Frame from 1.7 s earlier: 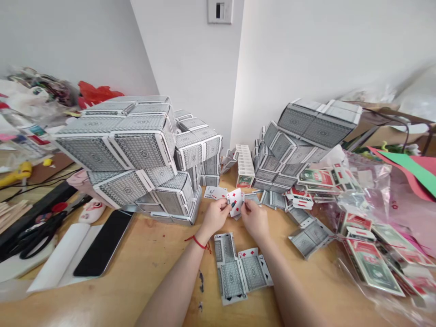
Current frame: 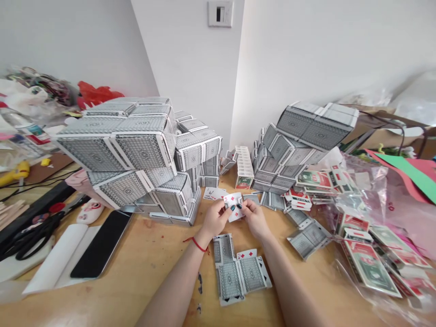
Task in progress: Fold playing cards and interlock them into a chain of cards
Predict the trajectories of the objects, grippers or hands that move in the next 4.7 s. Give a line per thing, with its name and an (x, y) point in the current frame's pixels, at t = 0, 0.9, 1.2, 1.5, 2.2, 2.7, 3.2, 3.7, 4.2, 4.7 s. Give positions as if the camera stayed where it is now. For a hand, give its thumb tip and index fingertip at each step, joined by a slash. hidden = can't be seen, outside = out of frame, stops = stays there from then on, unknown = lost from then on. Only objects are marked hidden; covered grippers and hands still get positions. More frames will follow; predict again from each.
red diamond playing cards, folded pair: (234, 206) (228, 211) (232, 208) (233, 210) (230, 215) (230, 215) (230, 217) (231, 217) (233, 219) (235, 201)
left hand: (232, 209)/(233, 211) (233, 204)/(232, 201) (227, 203)/(231, 200) (226, 204)/(232, 199) (223, 204)/(227, 207) (225, 203)/(230, 202) (230, 207)/(229, 210) (224, 206)/(228, 208) (231, 206)/(230, 215) (230, 204)/(227, 201)
right hand: (240, 205)/(243, 211) (234, 210)/(235, 210) (238, 210)/(239, 202) (239, 206)/(238, 204) (239, 207)/(238, 207) (236, 205)/(236, 210) (234, 208)/(234, 209) (233, 208)/(234, 212) (234, 208)/(236, 213) (243, 202)/(244, 204)

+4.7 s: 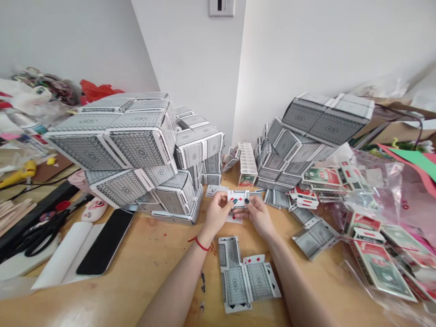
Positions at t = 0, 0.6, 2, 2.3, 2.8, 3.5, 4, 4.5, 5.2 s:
red diamond playing cards, folded pair: (238, 200) (238, 212) (234, 209) (234, 210) (231, 217) (233, 211) (234, 214) (234, 209) (235, 202)
left hand: (232, 203)/(230, 199) (231, 203)/(235, 202) (226, 203)/(232, 201) (226, 204)/(232, 204) (225, 203)/(231, 212) (233, 203)/(232, 210) (230, 203)/(229, 214) (228, 199)/(230, 210) (228, 201)/(229, 195)
right hand: (246, 200)/(247, 202) (241, 204)/(240, 206) (241, 206)/(242, 203) (241, 207)/(242, 205) (235, 211)/(232, 219) (234, 208)/(230, 211) (234, 208)/(233, 215) (237, 204)/(239, 213) (236, 205)/(239, 212)

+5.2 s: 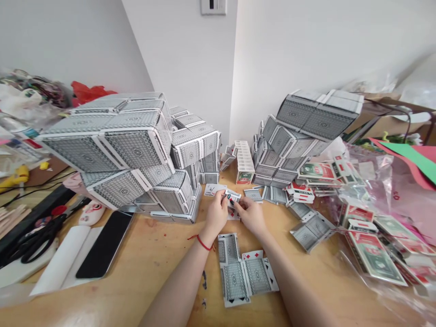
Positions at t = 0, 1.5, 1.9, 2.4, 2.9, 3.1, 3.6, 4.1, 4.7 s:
red diamond playing cards, folded pair: (233, 199) (236, 202) (237, 200) (242, 194) (239, 198) (238, 199) (236, 201) (235, 201) (239, 196)
left hand: (226, 199)/(228, 193) (229, 200)/(234, 194) (227, 199)/(231, 193) (227, 198)/(225, 194) (235, 210)/(236, 208) (232, 213)/(235, 212) (232, 212)/(235, 214) (233, 214)/(236, 214) (232, 205)/(232, 206)
right hand: (235, 203)/(237, 209) (241, 199)/(237, 197) (242, 196)/(233, 197) (253, 191)/(243, 191) (244, 196)/(240, 193) (243, 196)/(240, 193) (241, 197)/(237, 195) (239, 200)/(236, 197) (240, 201)/(245, 190)

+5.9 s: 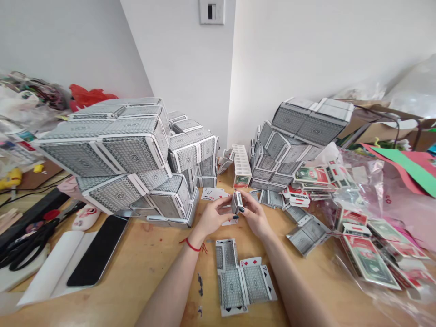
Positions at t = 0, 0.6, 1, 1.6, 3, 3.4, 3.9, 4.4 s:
red diamond playing cards, folded pair: (237, 203) (234, 204) (233, 204) (232, 204) (227, 208) (229, 205) (242, 194) (250, 194)
left hand: (235, 217)/(234, 198) (233, 216)/(233, 196) (230, 215)/(232, 197) (229, 213)/(232, 196) (223, 201)/(219, 211) (220, 200)/(221, 209) (219, 201)/(220, 209) (222, 205)/(220, 192)
right hand: (242, 209)/(239, 192) (239, 206)/(234, 193) (239, 203)/(232, 206) (240, 203)/(237, 212) (230, 212)/(229, 216) (233, 208)/(232, 211) (246, 200)/(250, 196) (226, 221)/(229, 197)

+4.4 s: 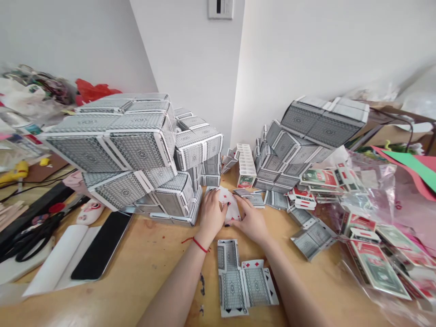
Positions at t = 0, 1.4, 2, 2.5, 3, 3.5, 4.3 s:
ace of diamonds playing card: (232, 212) (246, 207) (241, 207) (240, 208) (238, 205) stops
white playing card with red pips: (223, 197) (226, 198) (234, 205) (238, 196) (228, 199) stops
left hand: (225, 204)/(223, 191) (225, 205)/(224, 194) (236, 209)/(240, 199) (230, 208)/(241, 200) (231, 203)/(230, 202) stops
right hand: (229, 220)/(233, 196) (256, 203)/(254, 201) (246, 201)/(242, 202) (246, 202)/(243, 200) (245, 201)/(239, 205) (244, 202)/(239, 201) (242, 204)/(238, 201)

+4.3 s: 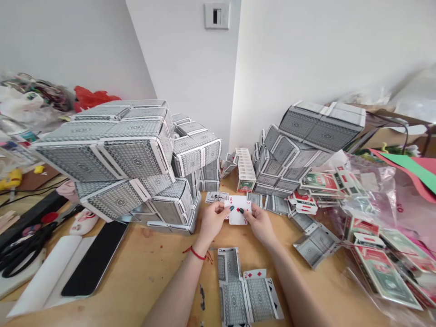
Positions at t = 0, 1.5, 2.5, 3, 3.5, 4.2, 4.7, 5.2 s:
white playing card with red pips: (228, 205) (248, 209) (243, 207) (241, 207) (246, 208) (241, 208) (245, 210) (244, 211)
left hand: (231, 209)/(229, 211) (234, 207)/(234, 208) (228, 207)/(228, 219) (235, 213)/(233, 222) (233, 208)/(228, 220) (234, 210)/(230, 222) (234, 211)/(233, 220) (230, 210)/(233, 209)
right hand: (242, 210)/(238, 207) (242, 213)/(240, 211) (241, 212)/(237, 210) (244, 212)/(241, 209) (248, 205)/(239, 206) (241, 210)/(236, 216) (244, 211)/(241, 215) (244, 209)/(242, 205)

